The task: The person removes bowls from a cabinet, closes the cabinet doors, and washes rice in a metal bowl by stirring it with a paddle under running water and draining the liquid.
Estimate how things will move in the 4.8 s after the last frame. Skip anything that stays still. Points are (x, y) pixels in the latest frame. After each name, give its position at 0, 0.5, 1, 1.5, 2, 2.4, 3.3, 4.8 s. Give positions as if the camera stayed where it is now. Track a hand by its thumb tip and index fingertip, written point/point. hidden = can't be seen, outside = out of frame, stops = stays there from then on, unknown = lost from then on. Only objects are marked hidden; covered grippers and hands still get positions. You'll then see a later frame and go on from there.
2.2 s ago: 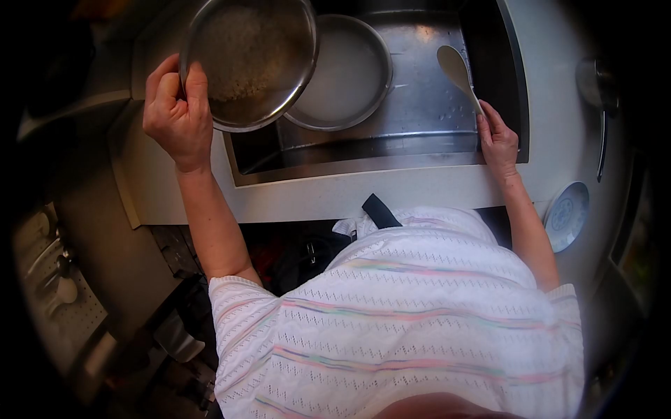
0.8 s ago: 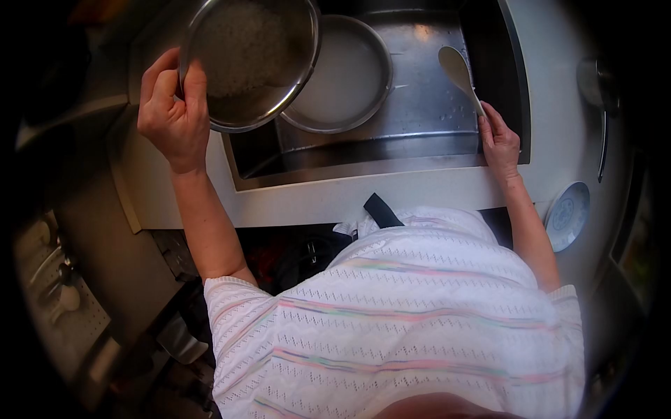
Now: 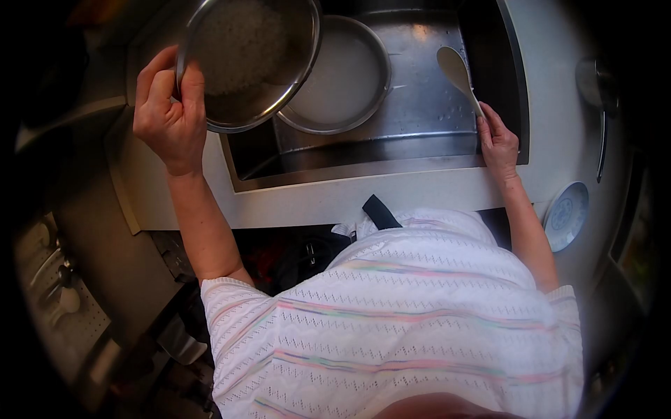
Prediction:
metal bowl with rice: (248, 60) (253, 55) (353, 35) outside outside outside outside outside
white rice paddle: (459, 81) (461, 79) (453, 66) (559, 66) hidden hidden (569, 41) (533, 13)
left hand: (195, 59)/(193, 71) (184, 60)/(187, 69) (284, 43)/(283, 51) (333, 6)/(330, 15) outside (472, 2)/(476, 18) (459, 5)/(459, 3) outside
right hand: (479, 117)/(481, 101) (481, 117)/(483, 101) (470, 104)/(473, 87) (555, 138)/(565, 97) outside outside (593, 93)/(585, 69) (578, 47)/(557, 24)

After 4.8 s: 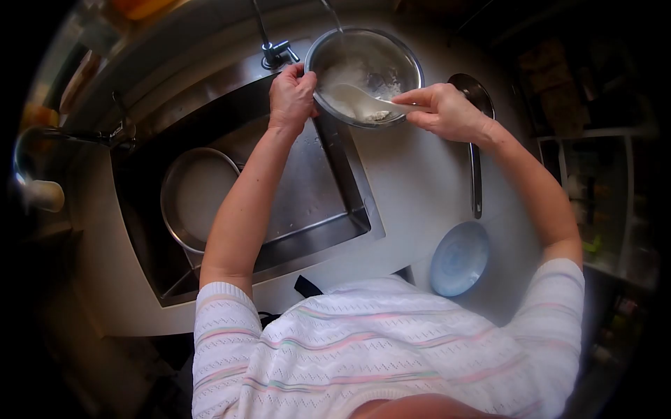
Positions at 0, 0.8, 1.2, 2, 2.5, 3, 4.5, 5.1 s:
white rice paddle: (372, 105) (374, 51) (398, 88) (405, 55) (372, 87) (367, 56) (382, 85) (367, 93)
left hand: (313, 74)/(315, 71) (315, 76)/(317, 69) (318, 79)/(321, 71) (320, 80)/(324, 73) (325, 79)/(331, 74) (320, 77)/(328, 73) stops
right hand: (414, 114)/(396, 102) (425, 57)/(399, 51) (432, 94)/(418, 91) (435, 66)/(422, 56) (423, 96)/(397, 87) (407, 69)/(386, 59) (413, 101)/(399, 91) (405, 101)/(389, 88)

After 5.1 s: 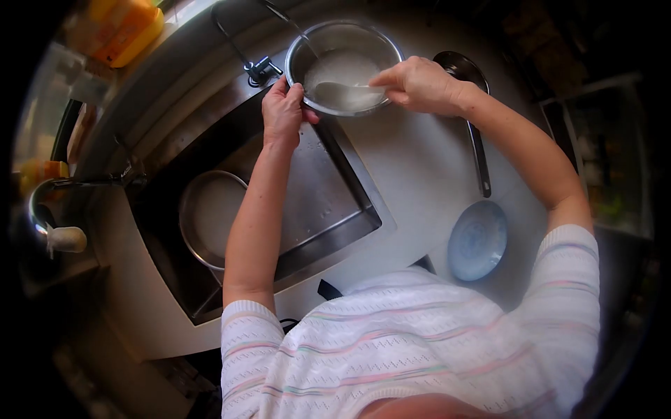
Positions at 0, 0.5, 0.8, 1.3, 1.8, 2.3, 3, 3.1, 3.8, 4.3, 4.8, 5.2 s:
metal bowl with rice: (345, 68) (346, 68) (349, 68) (348, 70) (347, 69) (347, 69) (347, 69) (347, 69) (324, 100) (278, 173) (246, 200) (239, 209)
white rice paddle: (353, 91) (351, 88) (361, 86) (352, 83) (354, 81) (372, 72) (370, 79) (369, 85) (354, 100) (296, 153) (272, 186) (264, 205)
small chrome faucet lever: (276, 69) (276, 69) (276, 69) (276, 69) (276, 69) (276, 69) (262, 47) (262, 47) (255, 54) hidden hidden hidden
left hand: (299, 84)/(306, 77) (300, 85)/(309, 77) (302, 83)/(310, 79) (302, 86)/(309, 77) (302, 84)/(310, 77) (277, 84)/(283, 85) (270, 50)/(275, 50) (271, 47)/(277, 49) (287, 115)/(288, 115) (247, 187)/(249, 185) (223, 216)/(224, 215) (216, 227)/(218, 225)
right hand: (393, 92)/(376, 82) (399, 83)/(369, 84) (402, 85)/(383, 79) (395, 85)/(376, 76) (385, 83)/(376, 82) (402, 83)/(392, 73) (406, 87)/(391, 75) (408, 88)/(391, 79) (395, 107)/(378, 98) (348, 144)/(326, 143) (324, 184)/(305, 179) (311, 202)/(290, 200)

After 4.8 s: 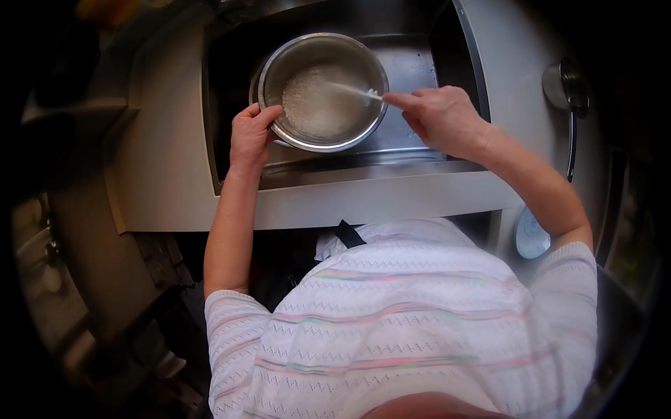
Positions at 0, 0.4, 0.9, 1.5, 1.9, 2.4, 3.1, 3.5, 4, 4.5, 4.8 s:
metal bowl with rice: (323, 92) (306, 102) (275, 112) (264, 120) (259, 122) (259, 126) (259, 133) (260, 138) (258, 143) (257, 147) (259, 149)
white rice paddle: (356, 92) (333, 110) (346, 115) (364, 122) (360, 124) (358, 128) (358, 131) (357, 134) (355, 138) stops
left hand: (278, 107)/(280, 107) (262, 118)/(264, 117) (238, 122)/(238, 127) (223, 124)/(224, 127) (219, 124)/(219, 124) (217, 124)/(213, 130) (217, 123)/(216, 119) (218, 125)/(215, 117) (216, 123)/(212, 120) stops
right hand: (413, 113)/(394, 100) (384, 128)/(364, 116) (386, 146)/(373, 125) (396, 153)/(389, 133) (393, 155)/(386, 135) (391, 158)/(384, 139) (389, 160)/(381, 141) (387, 162)/(379, 144) (383, 166)/(377, 149) stops

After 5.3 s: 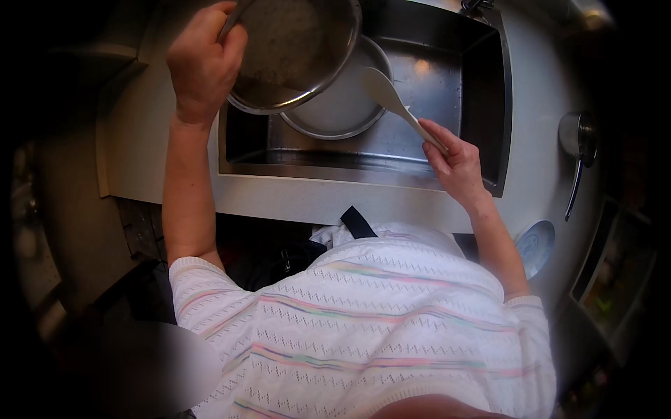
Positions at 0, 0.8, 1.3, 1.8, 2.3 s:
metal bowl with rice: (290, 42) (288, 37) (286, 32) (285, 28) (284, 24)
left hand: (240, 21)/(238, 18) (238, 14)/(236, 8) (235, 9)/outside unknown

